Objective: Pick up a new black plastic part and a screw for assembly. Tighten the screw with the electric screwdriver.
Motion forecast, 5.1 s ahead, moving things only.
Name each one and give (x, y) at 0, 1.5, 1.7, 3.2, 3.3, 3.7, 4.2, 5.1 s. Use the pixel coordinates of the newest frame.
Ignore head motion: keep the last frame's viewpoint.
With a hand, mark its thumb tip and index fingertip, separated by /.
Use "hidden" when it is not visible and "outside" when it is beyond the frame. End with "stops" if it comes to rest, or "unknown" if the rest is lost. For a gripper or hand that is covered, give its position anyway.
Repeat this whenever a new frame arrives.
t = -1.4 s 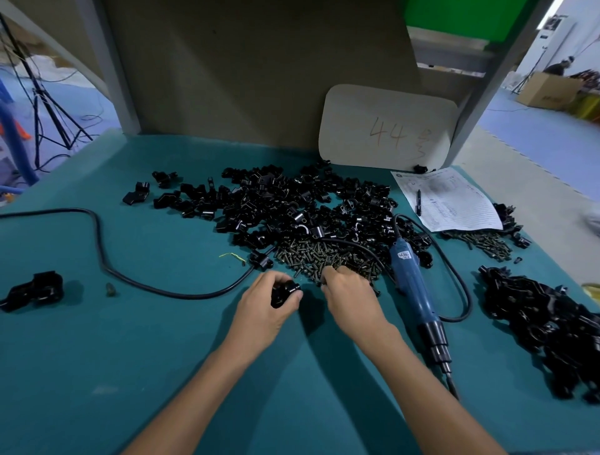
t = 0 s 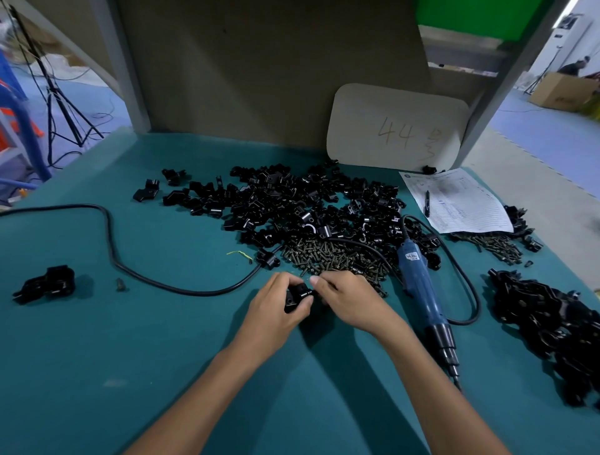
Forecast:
black plastic clamp part: (297, 296) (310, 305) (310, 307) (309, 312) (309, 313) (308, 312) (306, 310) (291, 291)
blue electric screwdriver: (426, 296) (404, 278) (401, 277) hidden (406, 279) (404, 279) (404, 274) (413, 270)
small metal screw: (312, 290) (319, 303) (320, 305) hidden hidden hidden hidden hidden
left hand: (310, 298)/(302, 290) (320, 307)/(304, 300) (319, 309)/(304, 304) (322, 314)/(300, 304) (321, 315)/(299, 305) (319, 313)/(297, 305) (323, 311)/(296, 308) (297, 274)/(304, 289)
right hand: (312, 278)/(326, 299) (430, 244)/(418, 258) (424, 244)/(412, 257) unknown

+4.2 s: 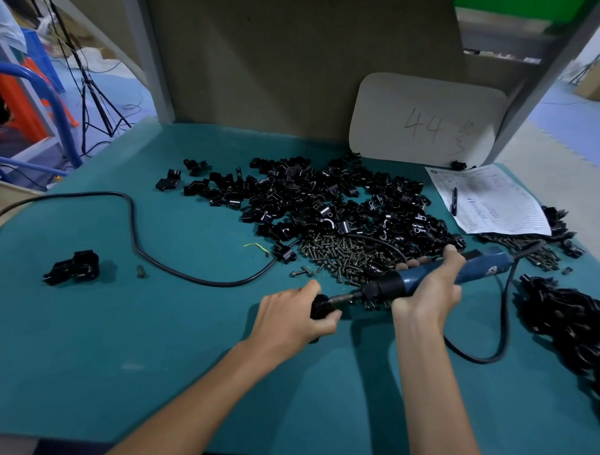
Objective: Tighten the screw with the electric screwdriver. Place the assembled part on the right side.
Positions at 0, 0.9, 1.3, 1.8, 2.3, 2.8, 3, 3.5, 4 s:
black plastic clamp part: (321, 307) (306, 287) (309, 289) (309, 291) (328, 289) (388, 299) (374, 308) (517, 260) (582, 281)
blue electric screwdriver: (427, 276) (437, 272) (422, 271) (420, 265) (445, 300) (436, 309) stops
left hand: (338, 309)/(311, 304) (313, 270)/(320, 285) (309, 272)/(336, 297) (307, 274)/(327, 300) (331, 272)/(336, 293) (380, 284)/(396, 283) (338, 278)/(352, 277) (273, 251)/(271, 239) (279, 267)/(268, 248)
right hand: (440, 245)/(437, 256) (465, 238)/(450, 251) (448, 239)/(437, 252) (437, 238)/(433, 248) (425, 279)/(438, 285) (394, 287)/(390, 269) (381, 314)/(379, 299) (516, 266)/(506, 263) outside/(590, 280)

